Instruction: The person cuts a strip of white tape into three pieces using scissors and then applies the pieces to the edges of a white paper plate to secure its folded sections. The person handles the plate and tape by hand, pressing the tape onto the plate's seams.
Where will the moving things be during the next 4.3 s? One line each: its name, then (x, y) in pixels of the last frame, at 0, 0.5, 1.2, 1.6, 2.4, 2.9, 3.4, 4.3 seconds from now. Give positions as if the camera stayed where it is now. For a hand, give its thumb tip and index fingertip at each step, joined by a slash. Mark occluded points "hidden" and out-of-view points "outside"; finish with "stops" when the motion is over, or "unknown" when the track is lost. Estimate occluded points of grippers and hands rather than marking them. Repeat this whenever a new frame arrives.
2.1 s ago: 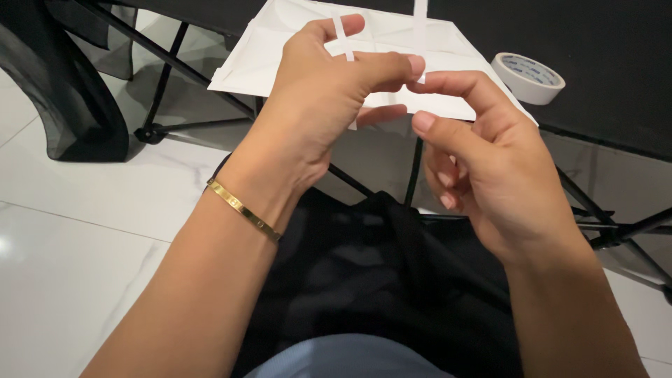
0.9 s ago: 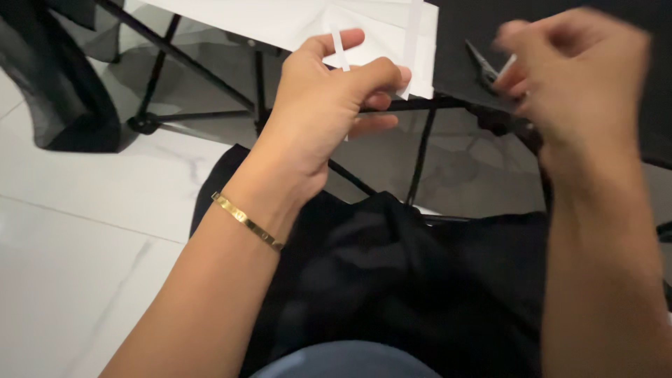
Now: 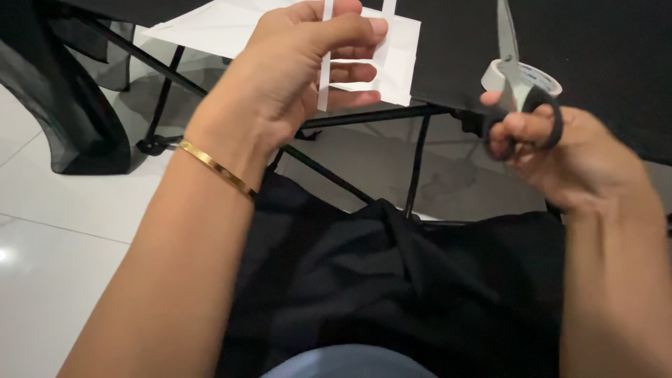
black-handled scissors: (514, 86) (463, 81) (430, 64) (427, 82) (499, 81) (502, 94) stops
long narrow white tape strip: (326, 61) (305, 66) (302, 68) (305, 69) (327, 98) (325, 111) (263, 132) (228, 125)
medium white tape strip: (382, 44) (357, 38) (354, 48) (357, 52) (387, 89) (382, 106) (378, 83) (342, 94)
short white tape strip: (390, 5) (376, 9) (376, 12) (381, 16) (472, 66) stops
left hand: (381, 28)/(368, 28) (348, 35)/(349, 35) (342, 46)/(355, 36) (347, 52)/(351, 39) (379, 95)/(369, 60) (367, 110)/(353, 84) (277, 80)/(279, 93) (231, 88)/(237, 83)
right hand: (506, 116)/(497, 108) (541, 110)/(470, 109) (511, 76)/(440, 91) (470, 99)/(432, 105) (510, 98)/(514, 69) (399, 74)/(399, 80) (375, 122)/(396, 46) (361, 92)/(367, 76)

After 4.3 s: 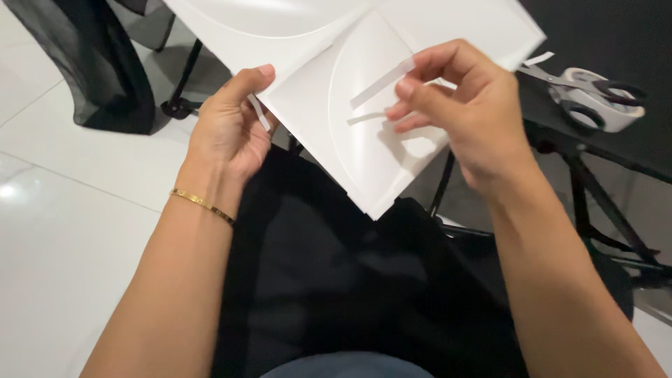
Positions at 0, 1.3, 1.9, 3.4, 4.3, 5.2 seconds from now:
white square embossed plate: (373, 11) (389, 54) (411, 39) (398, 40) (391, 40) (391, 42)
long narrow white tape strip: (258, 109) (276, 135) (278, 125) (268, 103) (265, 105) (273, 109)
medium white tape strip: (382, 84) (367, 67) (375, 54) (369, 55) (365, 57) (374, 54)
left hand: (265, 71)/(270, 66) (285, 92)/(290, 81) (290, 79)/(290, 70) (288, 75)/(287, 67) (284, 79)/(281, 68) (293, 83)/(287, 72)
right hand: (403, 83)/(409, 67) (411, 54)/(423, 54) (435, 56)/(437, 62) (414, 43)/(412, 56) (400, 42)/(410, 50) (393, 93)/(428, 36)

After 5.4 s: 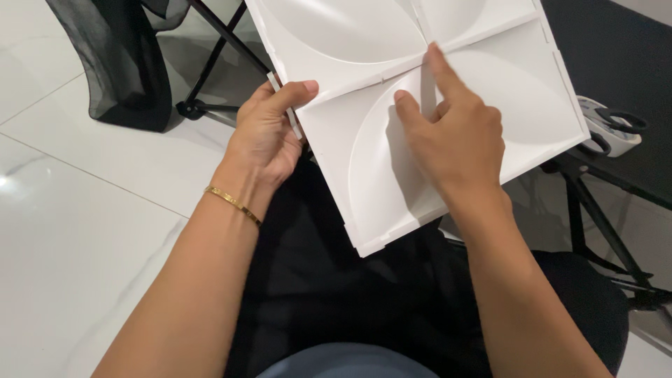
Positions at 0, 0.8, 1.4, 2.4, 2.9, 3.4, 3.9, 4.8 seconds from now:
white square embossed plate: (430, 55) (431, 46) (407, 40) (381, 29) (394, 25) (403, 29) (413, 36) (465, 52)
left hand: (310, 84)/(306, 70) (299, 83)/(297, 62) (279, 85)/(283, 75) (248, 64)/(257, 53) (262, 66)/(272, 55) (267, 75)/(280, 65) (279, 59)/(293, 51) (285, 76)/(291, 79)
right hand: (403, 105)/(445, 50) (364, 113)/(389, 57) (498, 89)/(521, 65) (509, 99)/(498, 92) (521, 100)/(513, 93) (531, 111)/(523, 99) (534, 109)/(522, 94) (532, 118)/(520, 110)

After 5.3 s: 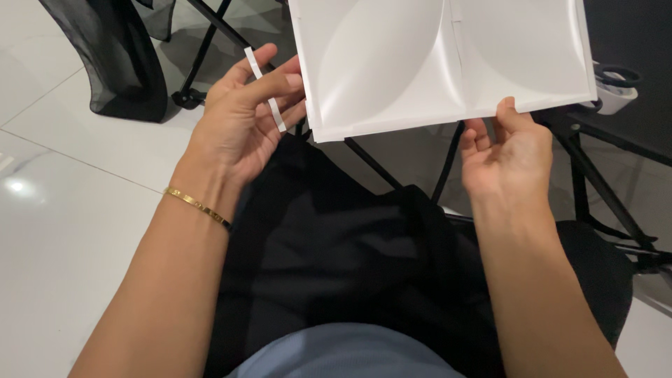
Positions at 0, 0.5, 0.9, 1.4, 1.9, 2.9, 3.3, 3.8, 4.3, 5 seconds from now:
white square embossed plate: (446, 21) (448, 17) (414, 19) (425, 7) (427, 1) outside outside outside outside (336, 89)
long narrow white tape strip: (266, 90) (260, 60) (290, 87) (354, 116) (284, 43) (380, 113) (366, 105) (313, 76) (248, 76) (163, 93)
short white tape strip: hidden hidden hidden hidden (543, 29) (543, 29) (541, 35) (514, 38) (510, 21) outside
left hand: (292, 79)/(271, 46) (298, 39)/(270, 9) (328, 57)/(299, 40) (360, 76)/(361, 79) (332, 6)/(297, 21) (415, 75)/(391, 82) (400, 70)/(363, 72) (345, 24)/(323, 39) (271, 47)/(256, 44) (197, 91)/(177, 63)
right hand: (513, 99)/(499, 95) (519, 87)/(508, 88) (531, 66)/(515, 65) (474, 110)/(466, 109) (465, 45)/(451, 62) (602, 89)/(648, 47) (560, 23)/(578, 27) (525, 22)/(526, 21) outside (467, 38)/outside

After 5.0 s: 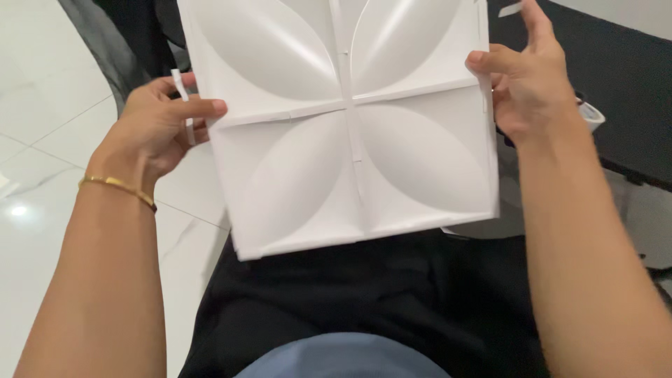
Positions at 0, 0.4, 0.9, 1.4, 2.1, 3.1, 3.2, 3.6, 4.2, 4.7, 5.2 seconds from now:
white square embossed plate: (349, 103) (363, 30) (341, 36) (325, 24) (365, 36) (358, 68) (355, 67) (360, 66) (374, 54) (504, 46) (435, 46)
long narrow white tape strip: (186, 105) (132, 98) (244, 119) (186, 107) (198, 73) (388, 136) (387, 138) (395, 132) (422, 152) (424, 97) (428, 84)
short white tape strip: (510, 9) (551, 42) (547, 41) (577, 41) (612, 42) (527, 120) (523, 120) (547, 110) (570, 110) hidden hidden
left hand: (218, 103)/(199, 77) (205, 86)/(136, 78) (261, 87)/(247, 80) (204, 78)/(196, 66) (174, 33)/(213, 34) (422, 110)/(410, 105) (421, 114)/(408, 110) (426, 106)/(413, 105) (452, 108)/(436, 95) (464, 34)/(461, 36) (465, 22)/(467, 27)
right hand: (476, 55)/outside (489, 61)/(567, 38) (481, 48)/(566, 38) (551, 42)/(592, 25) (578, 45)/(616, 28) (496, 123)/(547, 111) (496, 127)/(545, 116) (504, 119)/(566, 105) (535, 123)/(597, 106) (596, 55)/(584, 34) (588, 47)/(598, 22)

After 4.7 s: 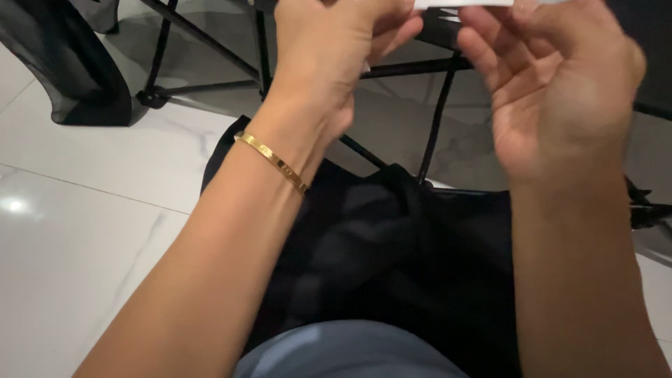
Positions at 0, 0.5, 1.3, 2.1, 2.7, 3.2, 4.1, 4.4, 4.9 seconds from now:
white square embossed plate: (441, 3) (370, 9) (284, 15) (279, 19) (284, 18) (282, 15) (276, 15) (281, 12) (287, 7)
long narrow white tape strip: (365, 67) (367, 53) (354, 108) (362, 113) (370, 108) (371, 105) (373, 110) (359, 97) (374, 141)
short white tape strip: hidden hidden (531, 23) (449, 54) (429, 60) (428, 57) (427, 62) (427, 62) hidden
left hand: outside outside (380, 57)/(356, 37) (386, 65)/(369, 57) (395, 62)/(375, 53) (402, 54)/(370, 42) (393, 65)/(382, 66) (405, 64)/(388, 61) (401, 147)/(407, 99)
right hand: (534, 5)/outside outside (459, 53)/(544, 11) (487, 52)/(466, 48) (464, 59)/(451, 71) (455, 61)/(435, 51) (412, 122)/(431, 46) (441, 66)/(494, 36) (396, 88)/(386, 92)

